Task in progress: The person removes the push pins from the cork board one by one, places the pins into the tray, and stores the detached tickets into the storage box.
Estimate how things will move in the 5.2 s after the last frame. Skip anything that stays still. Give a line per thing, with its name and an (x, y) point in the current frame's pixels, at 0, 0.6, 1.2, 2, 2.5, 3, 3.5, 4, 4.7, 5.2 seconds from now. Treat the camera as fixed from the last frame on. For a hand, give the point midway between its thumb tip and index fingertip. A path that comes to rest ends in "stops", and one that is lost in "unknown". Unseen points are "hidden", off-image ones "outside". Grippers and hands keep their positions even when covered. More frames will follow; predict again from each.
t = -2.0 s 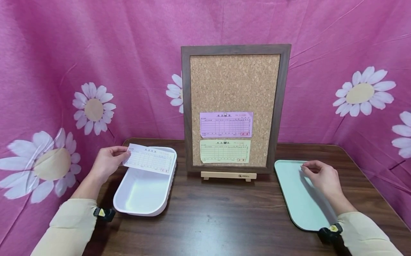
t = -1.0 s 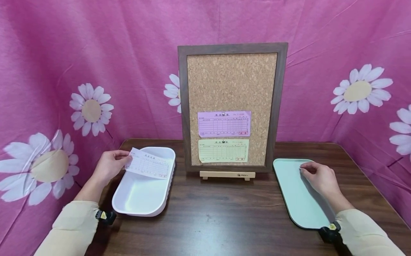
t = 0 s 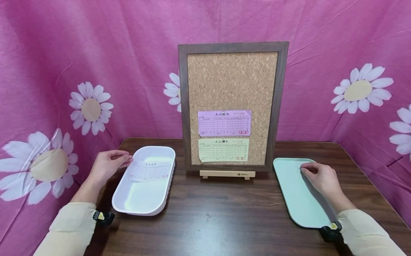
left hand: (130, 155) (131, 152) (136, 152) (145, 149) (149, 146) (154, 145) (158, 144) (161, 143) (171, 140) (175, 137)
right hand: (309, 170) (317, 164) (317, 161) (311, 156) (305, 153) (301, 149) (298, 146) (294, 144) (287, 140) (280, 138)

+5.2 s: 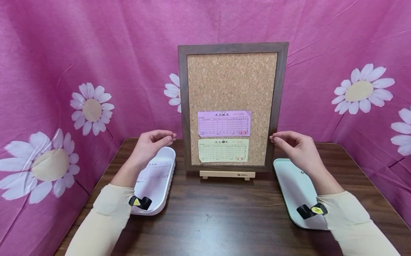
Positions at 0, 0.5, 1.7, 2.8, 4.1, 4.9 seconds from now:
left hand: (175, 137) (178, 134) (187, 134) (195, 137) (202, 136) (203, 133)
right hand: (279, 139) (273, 137) (260, 132) (254, 128) (242, 124) (236, 122)

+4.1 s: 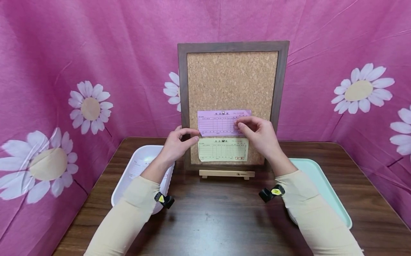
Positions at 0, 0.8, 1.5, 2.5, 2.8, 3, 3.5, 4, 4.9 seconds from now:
left hand: (202, 136) (203, 132) (204, 128) (204, 125) stops
right hand: (242, 123) (236, 121) (233, 116) (231, 115) stops

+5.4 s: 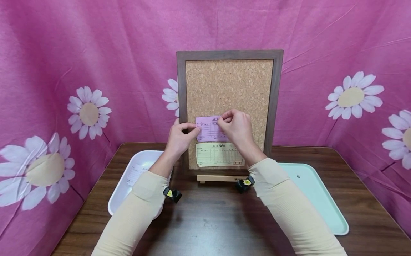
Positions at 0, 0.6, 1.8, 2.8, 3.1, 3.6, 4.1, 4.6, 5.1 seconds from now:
small metal push pin: hidden hidden (222, 118) (225, 118) (226, 119) (228, 120) (229, 121) (233, 122) (239, 122)
left hand: (202, 128) (202, 128) (203, 128) (202, 128) (202, 128) (202, 128) (200, 128) (198, 128) (194, 127)
right hand: (226, 119) (227, 119) (227, 119) (231, 121) (231, 121) (233, 120) (235, 121) (239, 121) (245, 121)

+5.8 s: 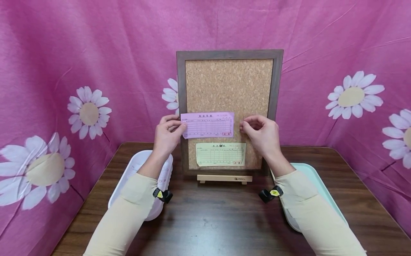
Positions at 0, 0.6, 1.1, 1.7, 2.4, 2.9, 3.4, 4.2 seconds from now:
pink paper ticket: (207, 125) (201, 127) (196, 124) (190, 125) (187, 126) (181, 127) (176, 128) (171, 132)
small metal push pin: (243, 123) (248, 125) (250, 126) (256, 129) (263, 133) (269, 136) (277, 141) (288, 148)
left hand: (188, 125) (181, 125) (176, 123) (170, 123) (166, 124) (160, 126) (155, 127) (150, 130)
right hand: (248, 123) (254, 124) (256, 126) (262, 129) (270, 133) (276, 136) (285, 141) (296, 149)

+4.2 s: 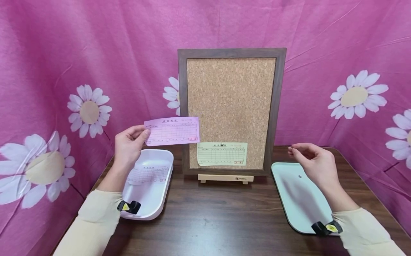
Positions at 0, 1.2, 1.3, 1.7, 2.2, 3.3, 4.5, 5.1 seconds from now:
pink paper ticket: (172, 131) (161, 138) (161, 139) (160, 141) (156, 145) (146, 159) (141, 174) (144, 177)
small metal push pin: (290, 148) (294, 164) (295, 165) (295, 166) (297, 170) (301, 177) (299, 181) (301, 185)
left hand: (151, 129) (139, 138) (140, 138) (138, 139) (134, 142) (124, 156) (123, 169) (127, 172)
right hand: (298, 149) (303, 166) (303, 167) (303, 169) (305, 172) (309, 179) (308, 184) (310, 187)

